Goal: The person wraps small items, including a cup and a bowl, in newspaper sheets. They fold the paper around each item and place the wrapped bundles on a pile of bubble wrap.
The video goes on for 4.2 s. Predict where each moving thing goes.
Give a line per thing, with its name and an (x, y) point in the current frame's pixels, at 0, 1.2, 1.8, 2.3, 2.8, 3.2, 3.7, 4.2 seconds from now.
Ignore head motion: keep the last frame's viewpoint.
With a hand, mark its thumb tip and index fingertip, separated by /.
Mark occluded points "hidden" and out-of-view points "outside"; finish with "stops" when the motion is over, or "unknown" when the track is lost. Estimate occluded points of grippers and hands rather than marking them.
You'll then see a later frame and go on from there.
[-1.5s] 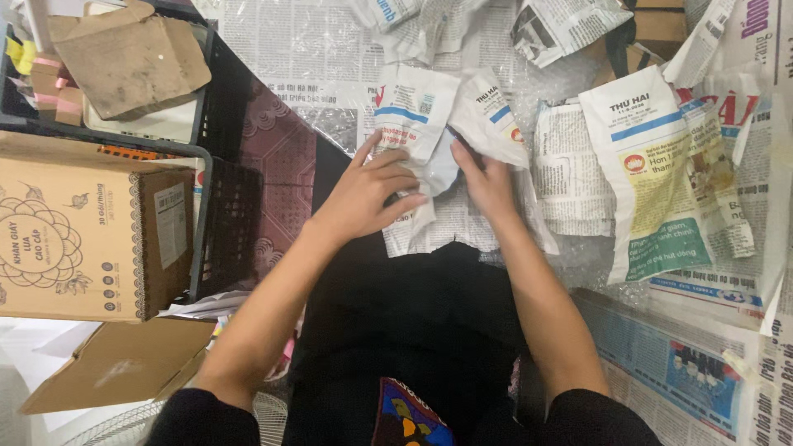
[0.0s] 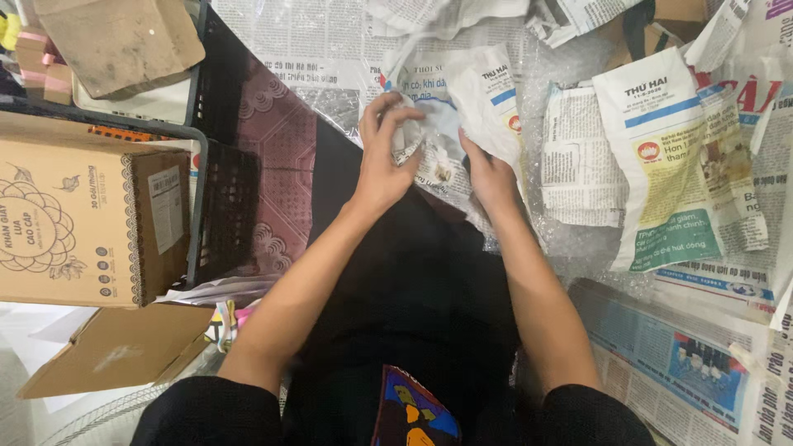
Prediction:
newspaper wrapping sheet with blue stripe and yellow panel: (456, 134) (463, 133) (460, 133) (444, 128) (445, 128) (445, 133) (442, 136) (437, 138)
left hand: (420, 152)/(420, 116) (406, 142)/(416, 122) (404, 145)/(414, 116) (411, 138)/(377, 80) (407, 130)/(407, 126) (412, 149)/(398, 94) (441, 160)/(426, 120) (433, 149)/(413, 109)
right hand: (464, 135)/(471, 121) (499, 248)/(512, 181) (469, 170)/(468, 158) (440, 209)/(424, 167) (411, 197)/(444, 173) (439, 173)/(448, 177) (441, 181)/(449, 177) (448, 175)/(500, 104)

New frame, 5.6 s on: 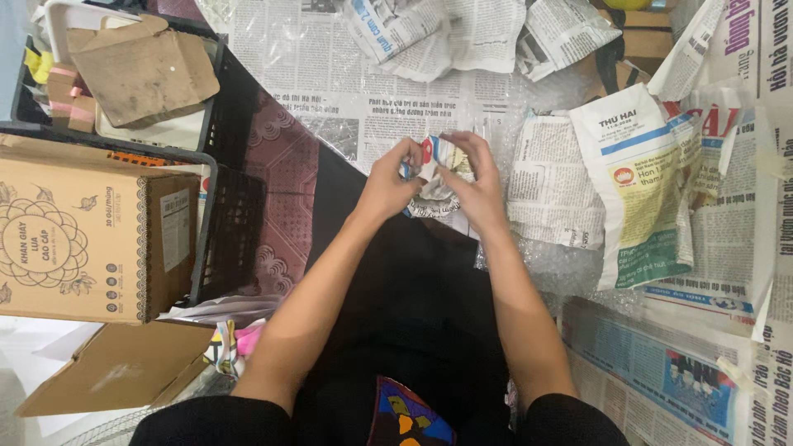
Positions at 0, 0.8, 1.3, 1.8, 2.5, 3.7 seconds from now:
newspaper wrapping sheet with blue stripe and yellow panel: (439, 173) (444, 171) (448, 184) (467, 147) (450, 152) (484, 65)
left hand: (420, 179)/(417, 162) (423, 201)/(432, 188) (456, 156)/(455, 158) (425, 111)/(446, 115) (432, 95)/(449, 118) (467, 11)/outside
right hand: (438, 172)/(452, 137) (450, 179)/(449, 171) (463, 160)/(452, 170) (527, 116)/(501, 137) (472, 112)/(459, 137) (543, 20)/(508, 35)

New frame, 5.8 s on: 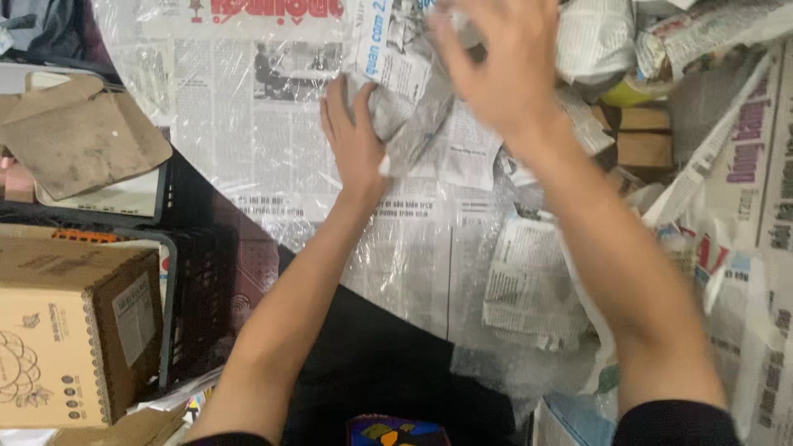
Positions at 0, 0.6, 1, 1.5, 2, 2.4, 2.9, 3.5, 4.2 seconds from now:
crumpled newspaper with blue headline: (399, 74) (397, 116) (413, 119) (490, 101) (490, 101) (473, 69) (498, 81) (536, 170) (551, 154)
black-and-white newspaper sheet with Asian Cup headline: (471, 149) (478, 146) (471, 140) (555, 147) (557, 151) (546, 148) (548, 147) (566, 163) (558, 173)
left hand: (414, 123)/(368, 82) (414, 146)/(394, 122) (420, 145)/(352, 76) (473, 213)/(497, 175) (494, 104)/(484, 60) (477, 62)/(427, 30) (463, 101)/(463, 64) (445, 206)/(484, 189) (437, 228)/(453, 206)
right hand: (428, 57)/(439, 34) (471, 170)/(500, 143) (468, 179)/(498, 145) (472, 174)/(497, 152) (504, 167)/(501, 161) (497, 168)/(495, 162) (496, 166)/(488, 172) (486, 178)/(502, 163) (505, 171)/(517, 156)

